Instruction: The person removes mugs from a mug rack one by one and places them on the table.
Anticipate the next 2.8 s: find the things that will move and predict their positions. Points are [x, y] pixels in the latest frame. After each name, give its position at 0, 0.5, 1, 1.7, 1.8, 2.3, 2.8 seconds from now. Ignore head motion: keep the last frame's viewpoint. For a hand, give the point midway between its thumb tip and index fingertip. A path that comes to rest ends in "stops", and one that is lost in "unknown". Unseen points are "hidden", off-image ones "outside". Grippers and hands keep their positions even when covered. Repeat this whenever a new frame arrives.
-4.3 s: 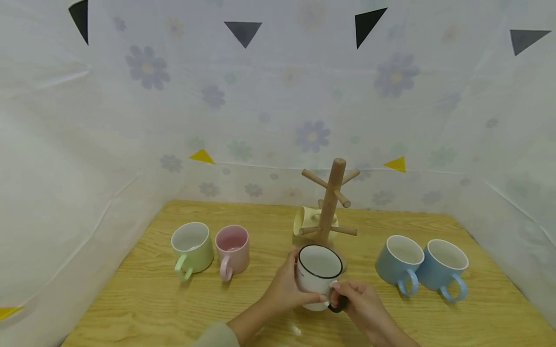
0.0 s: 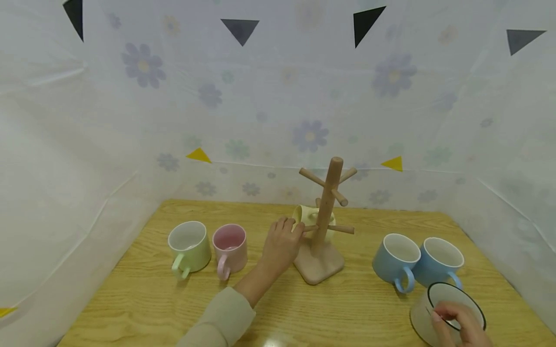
right hand: [439, 308] [386, 273] [359, 236] [350, 230] [350, 230] [346, 235] unknown

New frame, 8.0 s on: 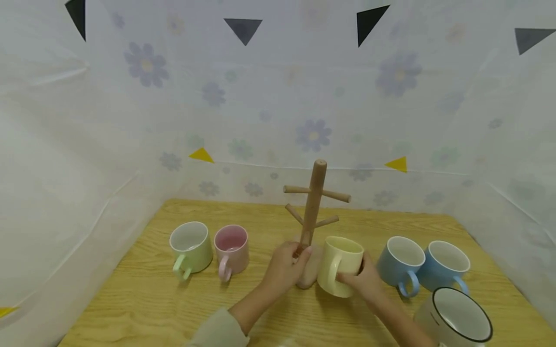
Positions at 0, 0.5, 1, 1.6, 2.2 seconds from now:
pale yellow mug: [340, 266] [330, 276] [315, 280] [293, 286] hidden
left hand: [312, 253] [325, 283] [313, 293] [289, 305] unknown
right hand: [346, 263] [334, 273] [318, 280] [334, 247] unknown

